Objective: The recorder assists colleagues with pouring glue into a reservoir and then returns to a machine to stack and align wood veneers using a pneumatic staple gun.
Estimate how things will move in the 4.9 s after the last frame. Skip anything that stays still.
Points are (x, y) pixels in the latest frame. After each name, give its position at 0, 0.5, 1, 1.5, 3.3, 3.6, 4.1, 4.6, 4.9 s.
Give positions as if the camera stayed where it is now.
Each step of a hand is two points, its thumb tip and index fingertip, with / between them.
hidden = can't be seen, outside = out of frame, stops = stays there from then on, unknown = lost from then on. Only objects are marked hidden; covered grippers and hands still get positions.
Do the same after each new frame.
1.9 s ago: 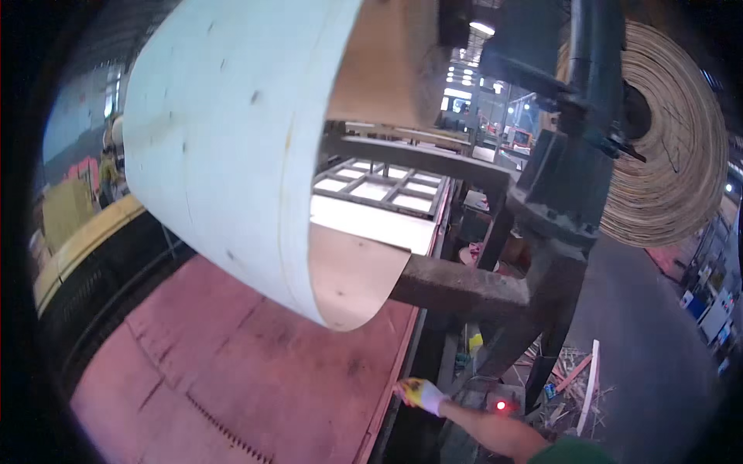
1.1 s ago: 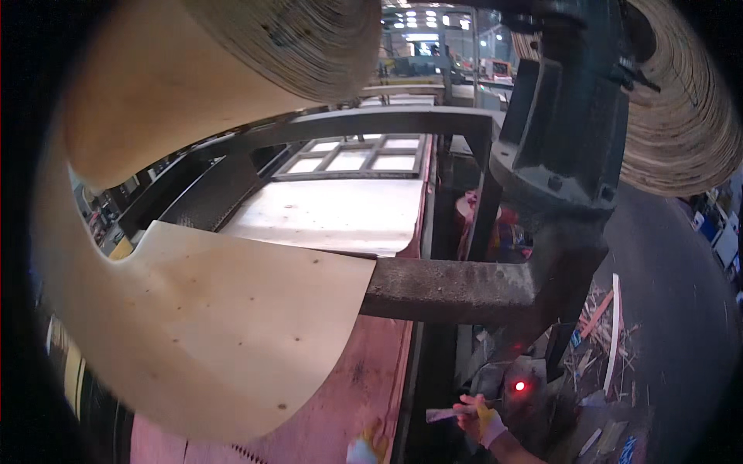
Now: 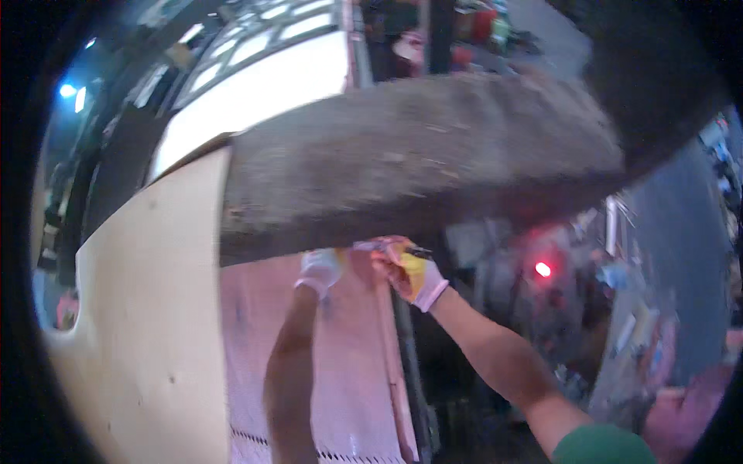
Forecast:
silver utility knife: (374, 246) (622, 337) (624, 328) (624, 328) (624, 328) (624, 328) (624, 328) hidden hidden
small pink veneer scrap: hidden hidden outside outside (671, 430) (706, 368) (732, 263) (740, 201) (731, 165)
left hand: (318, 259)/(314, 241) outside/(402, 456) outside outside (672, 437)/(678, 435) (693, 391)/(699, 387) (731, 271)/(727, 264) (740, 203)/(737, 201) (730, 165)/(729, 165)
right hand: (373, 253)/(363, 252) (611, 364)/(599, 372) (617, 364)/(630, 352) (603, 350)/(605, 336) (673, 425)/(666, 430) (696, 380)/(690, 385) unknown

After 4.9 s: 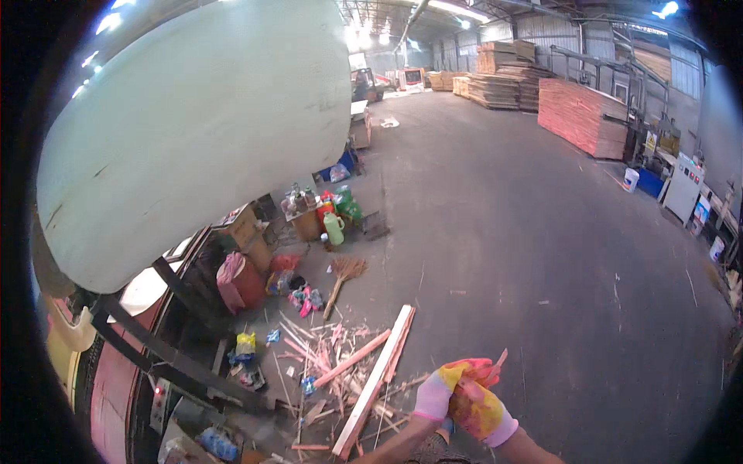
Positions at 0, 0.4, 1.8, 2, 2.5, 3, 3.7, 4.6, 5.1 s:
small pink veneer scrap: (502, 358) (499, 247) (392, 152) (369, 154) hidden hidden hidden hidden hidden
dark translucent water bottle: hidden hidden (310, 196) (310, 196) (310, 196) (310, 196) (354, 141) (400, 108) (399, 105)
green and gray bottle lid: hidden hidden (306, 189) (306, 189) (306, 189) (307, 193) (347, 137) (398, 102) (396, 97)
left hand: (468, 368)/(487, 362) (473, 247)/(487, 251) (392, 153)/(393, 153) (389, 158)/(390, 158) (326, 182)/(315, 186) (314, 195)/(303, 195) (355, 140)/(346, 137) (399, 102)/(397, 102) (397, 98)/(394, 97)
right hand: (472, 382)/(454, 374) (483, 265)/(474, 264) (397, 167)/(397, 168) (385, 170)/(386, 172) (378, 171)/(379, 172) (372, 167)/(375, 168) (359, 143)/(353, 138) (400, 111)/(404, 107) (398, 106)/(401, 103)

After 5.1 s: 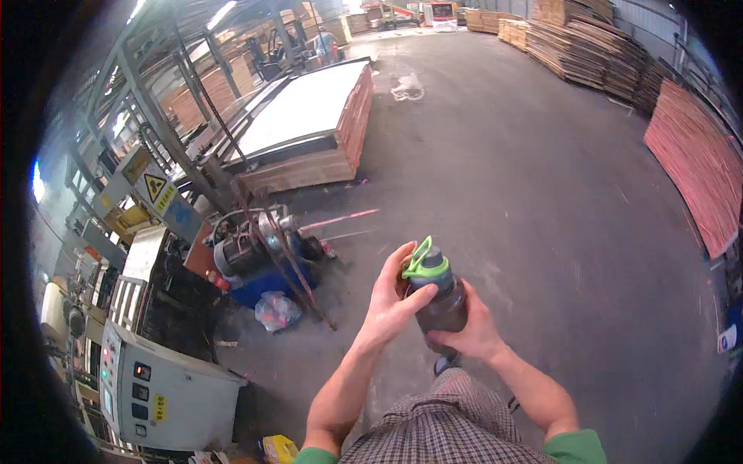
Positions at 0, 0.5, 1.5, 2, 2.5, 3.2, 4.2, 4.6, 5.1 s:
dark translucent water bottle: (441, 307) (482, 182) (528, 77) (521, 91) (489, 76) hidden hidden hidden (399, 37)
green and gray bottle lid: (427, 267) (398, 128) (397, 108) (410, 104) (409, 79) (405, 66) (388, 53) (379, 46) (381, 51)
left hand: (439, 289)/(411, 244) (410, 128)/(396, 128) (404, 110)/(393, 111) (416, 104)/(407, 109) (414, 80)/(409, 83) (409, 66)/(405, 70) (391, 52)/(388, 56) (382, 46)/(378, 49) (383, 51)/(383, 53)
right hand: (432, 337)/(456, 280) (475, 190)/(490, 173) (524, 75)/(533, 69) (515, 88)/(525, 88) (485, 74)/(493, 74) (454, 54)/(458, 56) (423, 42)/(427, 43) (413, 42)/(415, 43) (398, 36)/(400, 36)

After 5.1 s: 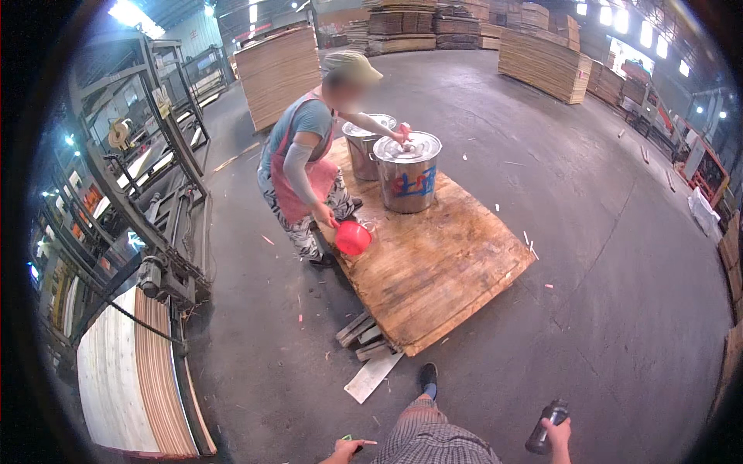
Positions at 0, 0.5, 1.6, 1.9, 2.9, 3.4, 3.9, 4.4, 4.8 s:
dark translucent water bottle: (546, 427) (544, 385) (526, 322) (513, 319) (413, 318) (368, 289) (348, 310) (330, 310) (321, 310)
green and gray bottle lid: (348, 440) (372, 346) (395, 397) (386, 415) (299, 389) (239, 320) (257, 263) (260, 265) (254, 269)
left hand: (364, 442)/(352, 444) (389, 345)/(370, 349) (409, 389)/(393, 401) (399, 406)/(384, 416) (304, 381)/(301, 388) (251, 316)/(248, 323) (262, 262)/(253, 264) (266, 262)/(265, 263) (261, 261)/(262, 264)
right hand: (544, 423)/(563, 418) (538, 383)/(540, 386) (519, 314)/(530, 317) (505, 309)/(514, 313) (403, 315)/(430, 302) (362, 282)/(388, 279) (345, 302)/(370, 311) (326, 300)/(353, 317) (317, 300)/(343, 317)

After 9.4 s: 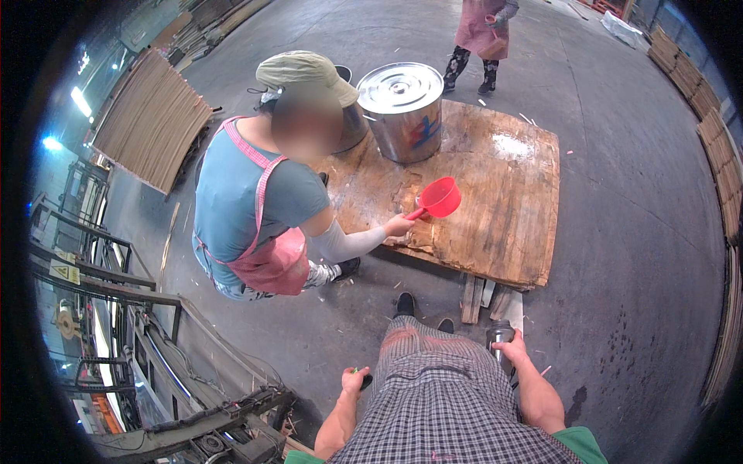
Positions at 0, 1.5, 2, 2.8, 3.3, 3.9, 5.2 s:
dark translucent water bottle: (500, 343) (501, 342) (501, 343) hidden hidden (499, 342) (370, 316)
red plastic ladle: (439, 198) (439, 198) (439, 198) (439, 198) (439, 198) (439, 198) (365, 149)
left hand: (369, 368)/(356, 367) (369, 365)/(357, 366) (368, 365)/(356, 366) (370, 366)/(358, 367) (370, 367)/(358, 368) (369, 368)/(356, 368) (373, 340)/(363, 308)

